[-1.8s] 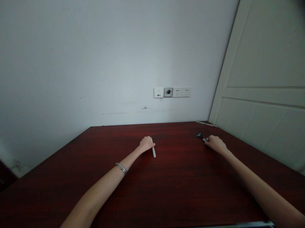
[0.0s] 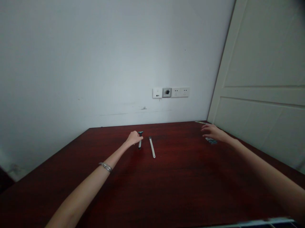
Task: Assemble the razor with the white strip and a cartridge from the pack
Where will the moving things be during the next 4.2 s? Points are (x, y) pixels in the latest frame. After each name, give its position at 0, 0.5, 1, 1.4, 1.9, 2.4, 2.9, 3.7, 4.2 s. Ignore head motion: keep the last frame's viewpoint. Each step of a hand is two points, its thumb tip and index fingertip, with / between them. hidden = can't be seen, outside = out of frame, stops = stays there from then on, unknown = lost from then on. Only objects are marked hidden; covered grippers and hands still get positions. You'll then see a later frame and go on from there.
silver and black razor handle: (140, 141) (143, 146) (144, 146) (144, 147) (143, 147) (143, 147) (143, 147) (143, 147) (143, 141)
dark razor cartridge: (141, 132) (143, 138) (143, 138) (143, 139) (142, 139) (142, 139) (142, 139) (142, 139) (143, 133)
clear cartridge pack: (211, 141) (210, 140) (209, 139) (209, 139) (179, 135) (156, 141) stops
left hand: (142, 138)/(140, 142) (145, 143)/(142, 145) (145, 144)/(142, 146) (145, 142)/(141, 145) (140, 138)/(137, 143) (141, 140)/(138, 145) (142, 142)/(139, 146) (145, 146)/(141, 146) (144, 141)/(142, 144)
right hand: (202, 136)/(201, 133) (212, 144)/(206, 137) (211, 144)/(205, 138) (210, 143)/(205, 138) (180, 139)/(177, 132) (157, 145)/(154, 136) (157, 146)/(154, 137) (164, 138)/(163, 138) (161, 134)/(159, 135)

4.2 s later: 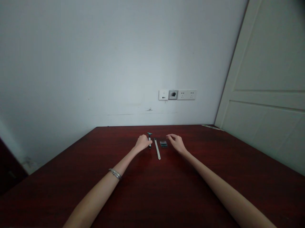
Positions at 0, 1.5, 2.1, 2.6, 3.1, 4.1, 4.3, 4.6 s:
silver and black razor handle: (150, 142) (160, 146) (162, 147) (163, 147) (163, 145) (165, 142) stops
dark razor cartridge: (150, 134) (158, 135) (158, 136) (159, 135) (158, 134) (148, 141) stops
left hand: (151, 142)/(149, 145) (153, 127)/(162, 131) (154, 129)/(164, 131) (156, 128)/(163, 132) (158, 134)/(158, 137) (149, 141)/(149, 142) stops
right hand: (168, 136)/(166, 137) (159, 136)/(158, 144) (159, 137)/(160, 146) (159, 136)/(161, 145) unknown

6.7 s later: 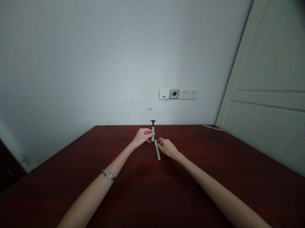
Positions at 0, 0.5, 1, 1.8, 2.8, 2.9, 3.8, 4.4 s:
white strip-shaped brush: (157, 149) (157, 149) (158, 145) (165, 126) (161, 132) (162, 132) (160, 132) (164, 132)
silver and black razor handle: (153, 131) (154, 134) (151, 133) (150, 138) stops
left hand: (156, 134)/(154, 135) (156, 136)/(156, 136) (154, 135)/(152, 136) (152, 141)/(151, 138) stops
right hand: (159, 144)/(158, 143) (156, 150)/(157, 146) (158, 148)/(157, 143) (174, 133)/(167, 127) (173, 135)/(162, 130) stops

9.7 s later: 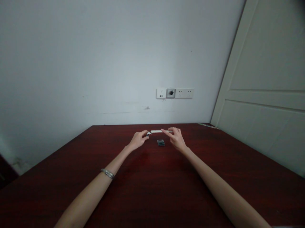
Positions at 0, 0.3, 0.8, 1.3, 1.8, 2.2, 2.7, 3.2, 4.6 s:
left hand: (149, 137)/(150, 136) (149, 138)/(151, 136) (150, 138)/(151, 136) (149, 138)/(151, 136) (149, 139)/(150, 137) (149, 139)/(151, 136) (154, 140)/(151, 139) stops

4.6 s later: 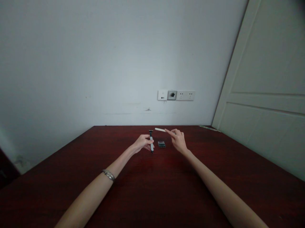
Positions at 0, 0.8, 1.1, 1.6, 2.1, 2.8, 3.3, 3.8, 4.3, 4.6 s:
white strip-shaped brush: (165, 130) (162, 131) (161, 130) (158, 131) (159, 132) (162, 131) (164, 127) (160, 139) (160, 139) (157, 144)
left hand: (155, 141)/(153, 142) (157, 143)/(154, 142) (156, 142)/(154, 143) (155, 143)/(153, 143) (156, 144)/(153, 143) (155, 143)/(153, 143) (153, 140)/(151, 138) (153, 142)/(153, 139) (155, 140)/(154, 137) (154, 139)/(155, 135)
right hand: (171, 135)/(165, 129) (169, 135)/(162, 130) (169, 135)/(162, 129) (167, 135)/(160, 130) (168, 135)/(161, 130) (169, 135)/(163, 130) (168, 132)/(166, 126) (162, 139)/(159, 143) (159, 142)/(157, 146) (157, 144)/(156, 149)

